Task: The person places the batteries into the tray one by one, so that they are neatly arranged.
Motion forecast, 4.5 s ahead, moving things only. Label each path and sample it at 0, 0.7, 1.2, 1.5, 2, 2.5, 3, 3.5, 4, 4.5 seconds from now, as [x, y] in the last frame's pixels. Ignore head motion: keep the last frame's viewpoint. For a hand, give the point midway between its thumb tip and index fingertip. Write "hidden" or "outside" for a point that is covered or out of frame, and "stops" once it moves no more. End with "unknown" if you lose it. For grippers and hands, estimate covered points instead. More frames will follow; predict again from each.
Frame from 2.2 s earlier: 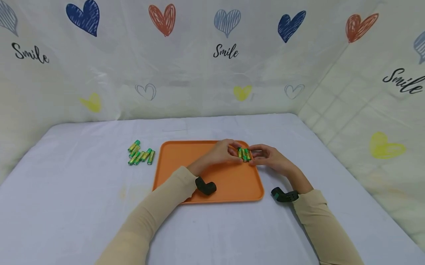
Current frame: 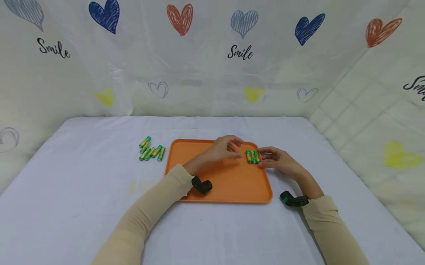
left hand: [249, 150] [234, 144] [215, 143] [202, 142] [180, 138] [160, 132] [152, 134] [151, 140] [151, 142] [148, 143]

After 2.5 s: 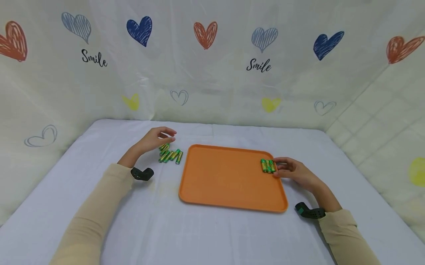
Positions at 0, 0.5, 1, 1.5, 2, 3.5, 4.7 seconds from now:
green and yellow battery: [165, 145] [165, 145] [165, 145] [164, 146] [162, 145] [176, 139] [211, 144]
left hand: [180, 137] [172, 138] [170, 144] [170, 145] [168, 146] [182, 140] [217, 145]

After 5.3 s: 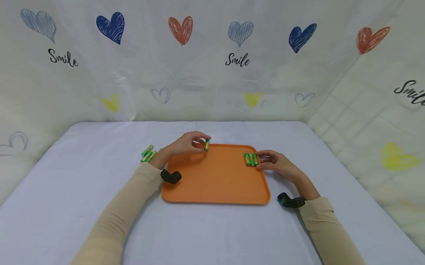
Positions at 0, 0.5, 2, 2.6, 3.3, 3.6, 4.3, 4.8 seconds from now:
green and yellow battery: [207, 145] [218, 149] [243, 159] stops
left hand: [213, 145] [224, 150] [250, 159] [251, 159] [244, 159] [239, 160] [227, 153] [214, 148]

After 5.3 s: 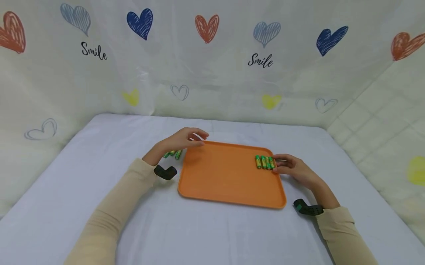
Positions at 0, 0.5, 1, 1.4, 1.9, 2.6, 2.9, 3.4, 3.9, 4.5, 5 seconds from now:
green and yellow battery: [165, 145] [165, 145] [165, 145] [165, 145] [165, 145] [164, 143] [164, 140] [171, 137] [178, 138] [192, 139] [207, 141]
left hand: [212, 141] [192, 136] [179, 136] [173, 141] [170, 145] [170, 143] [170, 140] [176, 138] [184, 139] [198, 140] [213, 142]

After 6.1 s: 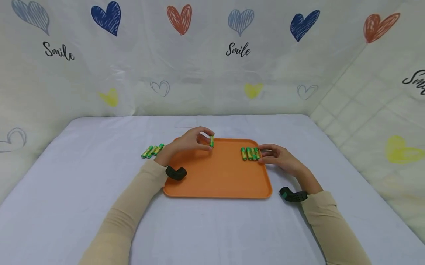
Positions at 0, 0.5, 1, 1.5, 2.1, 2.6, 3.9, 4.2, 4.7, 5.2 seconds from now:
green and yellow battery: [212, 141] [218, 146] [226, 149] [235, 152] [241, 153] stops
left hand: [218, 143] [225, 148] [233, 150] [242, 152] [249, 155] [249, 154] [234, 149] [226, 147] [207, 144] [189, 144]

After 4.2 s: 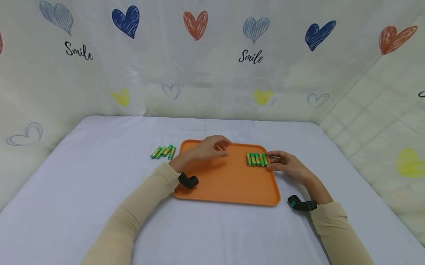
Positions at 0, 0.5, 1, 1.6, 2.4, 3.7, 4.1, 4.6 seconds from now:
green and yellow battery: [156, 152] [156, 152] [156, 152] [156, 152] [156, 152] [163, 146] [174, 147] [190, 146]
left hand: [236, 150] [217, 147] [200, 146] [176, 147] [164, 152] [170, 148] [181, 148] [198, 148]

